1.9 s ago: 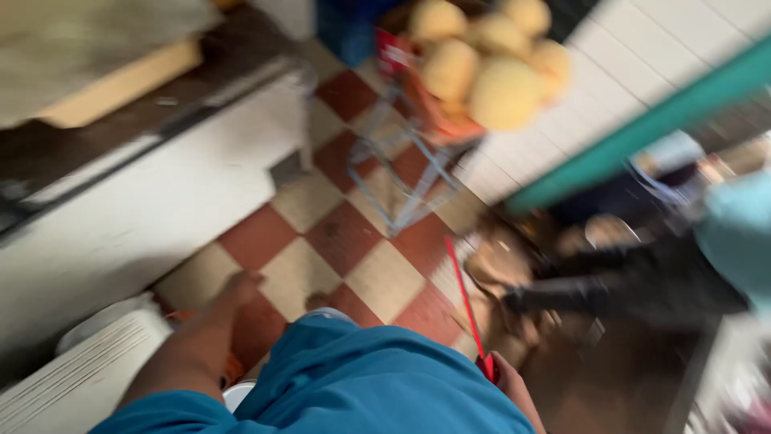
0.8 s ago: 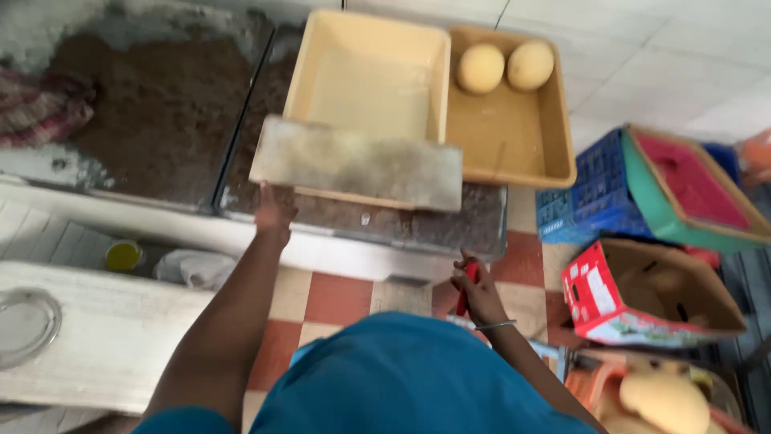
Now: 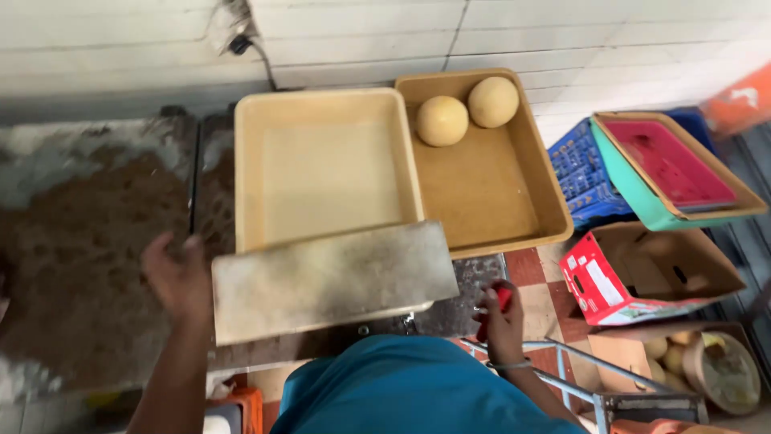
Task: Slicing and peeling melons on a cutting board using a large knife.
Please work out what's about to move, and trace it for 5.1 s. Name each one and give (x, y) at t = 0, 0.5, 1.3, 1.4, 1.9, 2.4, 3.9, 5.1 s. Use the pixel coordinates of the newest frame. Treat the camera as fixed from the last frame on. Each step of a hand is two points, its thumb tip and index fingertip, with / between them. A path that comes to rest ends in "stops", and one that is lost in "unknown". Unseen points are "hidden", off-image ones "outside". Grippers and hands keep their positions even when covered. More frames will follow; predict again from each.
long red knife: (498, 299) (536, 358) (558, 297) (562, 313) (595, 321) (496, 247) (332, 235) (382, 237)
yellow melon with orange flesh: (442, 121) (442, 121) (445, 127) (445, 127) (455, 128) (372, 238) (312, 265) (297, 260)
left hand: (207, 239)/(196, 240) (451, 140)/(465, 85) (439, 165)/(460, 106) (440, 159)/(458, 103) (455, 155)/(472, 114) (383, 272)/(379, 203) (327, 299)/(309, 232) (313, 294)/(308, 211)
right hand: (487, 292)/(486, 283) (489, 378)/(498, 371) (524, 343)/(524, 332) (532, 355)/(530, 341) (574, 369)/(559, 350) (498, 302)/(488, 289) (353, 298)/(360, 286) (397, 263)/(395, 266)

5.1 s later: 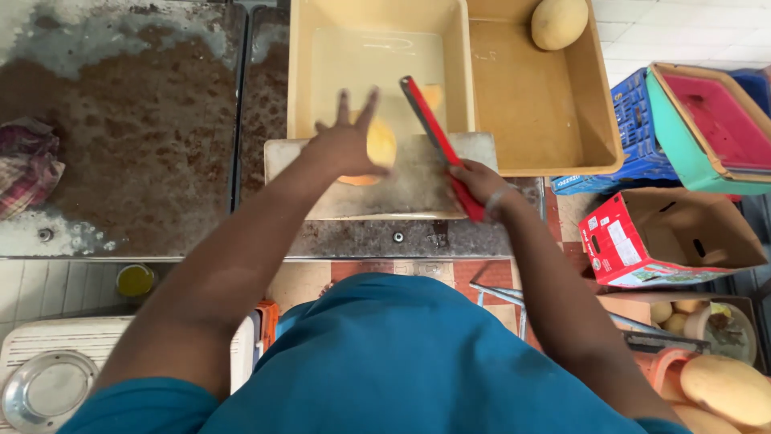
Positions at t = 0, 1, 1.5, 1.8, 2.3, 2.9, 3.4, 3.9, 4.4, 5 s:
long red knife: (441, 145) (391, 120) (388, 115) (408, 178) (434, 222) (434, 163) (374, 123) (386, 124) (396, 148) (452, 176)
yellow melon with orange flesh: (364, 149) (371, 154) (372, 152) (373, 153) (362, 151) (376, 166) (376, 158) (374, 157) stops
left hand: (377, 185)/(379, 100) (378, 186)/(365, 112) (379, 184)/(368, 114) (381, 180)/(365, 114) (366, 178)/(342, 113) (373, 195)/(345, 130) (403, 191)/(358, 120) (396, 187)/(361, 120) (397, 186)/(362, 119) (386, 191)/(379, 110)
right hand: (453, 172)/(449, 176) (404, 189)/(413, 176) (402, 180)/(411, 170) (417, 224)/(423, 213) (459, 270)/(463, 260) (445, 224)/(447, 208) (414, 193)/(415, 172) (414, 185)/(421, 177) (413, 200)/(417, 191) (466, 223)/(462, 216)

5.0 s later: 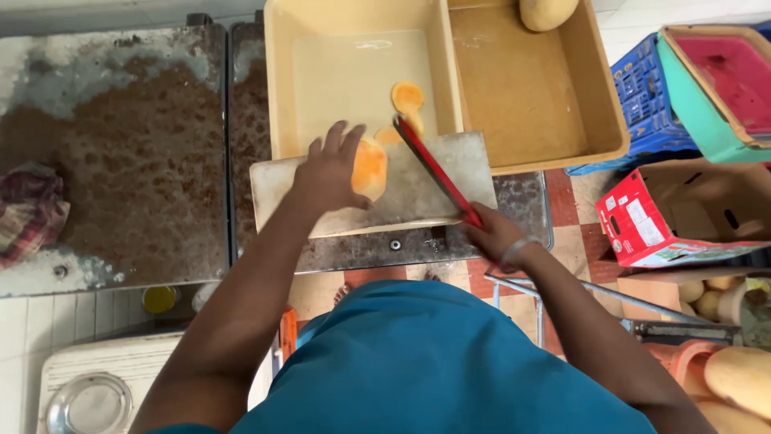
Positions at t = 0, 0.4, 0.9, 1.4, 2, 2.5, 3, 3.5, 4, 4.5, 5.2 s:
long red knife: (443, 181) (346, 137) (365, 136) (379, 149) (441, 194) (453, 164) (466, 132) (350, 114) (378, 134) (389, 140) (440, 151)
grey-white cutting board: (373, 186) (373, 186) (373, 186) (373, 186) (373, 186) (370, 185) (382, 167) stops
yellow melon with orange flesh: (359, 170) (360, 163) (360, 164) (360, 162) (353, 166) (353, 163) (353, 163) (357, 149) stops
left hand: (374, 205)/(358, 124) (385, 198)/(336, 134) (382, 194)/(341, 136) (383, 194)/(340, 130) (351, 207)/(350, 128) (269, 200)/(266, 207) (286, 185)/(277, 193) (387, 171)/(336, 116) (385, 171)/(336, 113) (384, 168)/(335, 111) (372, 185)/(358, 107)
right hand: (461, 229)/(457, 222) (397, 194)/(396, 177) (406, 193)/(406, 182) (397, 203)/(404, 196) (458, 245)/(461, 232) (430, 226)/(463, 194) (460, 195)/(474, 171) (402, 165)/(401, 147) (424, 180)/(426, 171) (414, 186)/(418, 181) (466, 199)/(468, 186)

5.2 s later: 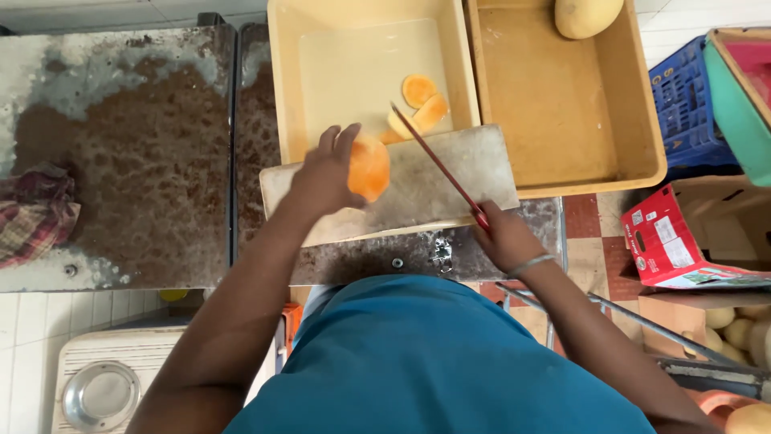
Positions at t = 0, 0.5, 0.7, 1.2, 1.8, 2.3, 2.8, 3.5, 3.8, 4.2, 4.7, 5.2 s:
long red knife: (446, 174) (381, 162) (375, 147) (422, 211) (341, 140) (379, 150) (433, 223) (365, 154) (380, 151) (405, 187) (462, 192) (355, 145)
left hand: (371, 208)/(359, 126) (385, 191)/(340, 139) (384, 191)/(341, 139) (386, 191)/(340, 136) (386, 200)/(347, 143) (383, 196)/(343, 143) (386, 183)/(345, 136) (385, 191)/(339, 140) (383, 189)/(342, 136) (385, 192)/(340, 130) (360, 206)/(359, 129) (383, 191)/(336, 139)
right hand: (471, 227)/(474, 212) (430, 215)/(428, 203) (414, 203)/(418, 191) (446, 263)/(440, 253) (402, 198)/(402, 182) (418, 205)/(423, 196) (465, 277)/(461, 262) (422, 209)/(418, 197) (417, 207)/(421, 197) (422, 235)/(423, 229) (482, 253)/(482, 240) (415, 202)/(411, 188)

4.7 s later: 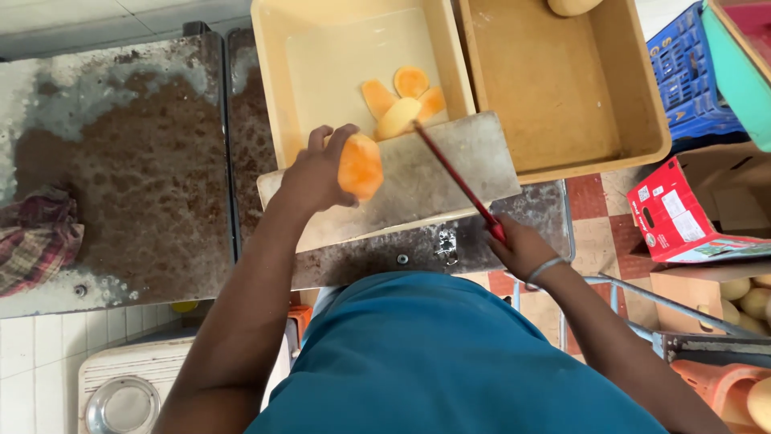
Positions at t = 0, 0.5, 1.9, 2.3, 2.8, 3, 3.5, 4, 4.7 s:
long red knife: (460, 183) (348, 144) (331, 122) (386, 161) (424, 213) (445, 221) (344, 132) (385, 162) (460, 207)
left hand: (358, 206)/(351, 129) (380, 188)/(328, 140) (380, 187)/(334, 140) (377, 184)/(336, 136) (378, 181)/(334, 133) (371, 186)/(341, 129) (380, 192)/(334, 141) (376, 188)/(334, 143) (366, 187)/(346, 130)
right hand: (485, 243)/(484, 230) (413, 197)/(408, 184) (394, 180)/(393, 163) (431, 210)/(433, 197) (445, 255)/(438, 253) (483, 266)/(482, 264) (405, 190)/(404, 172) (420, 212)/(421, 195) (487, 258)/(480, 249)

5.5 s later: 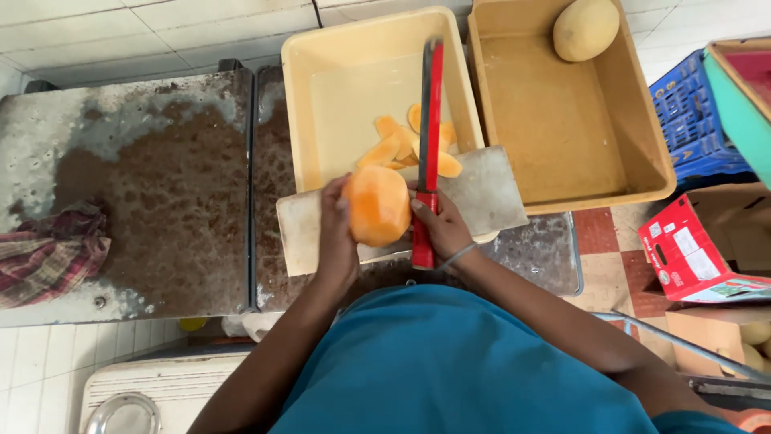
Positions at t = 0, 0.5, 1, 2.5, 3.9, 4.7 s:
long red knife: (429, 154) (360, 240) (390, 218) (486, 164) (355, 255) (443, 181)
yellow melon with orange flesh: (376, 206) (369, 219) (367, 238) (351, 240) (365, 257) (349, 267)
left hand: (345, 195)/(350, 178) (319, 216)/(365, 204) (314, 233)/(357, 216) (316, 258)/(335, 196) (331, 277)/(352, 214) (309, 307)/(337, 224)
right hand: (416, 200)/(408, 186) (444, 247)/(434, 219) (461, 229)/(453, 208) (516, 211)/(519, 203) (448, 234)/(439, 219) (499, 200)/(498, 190)

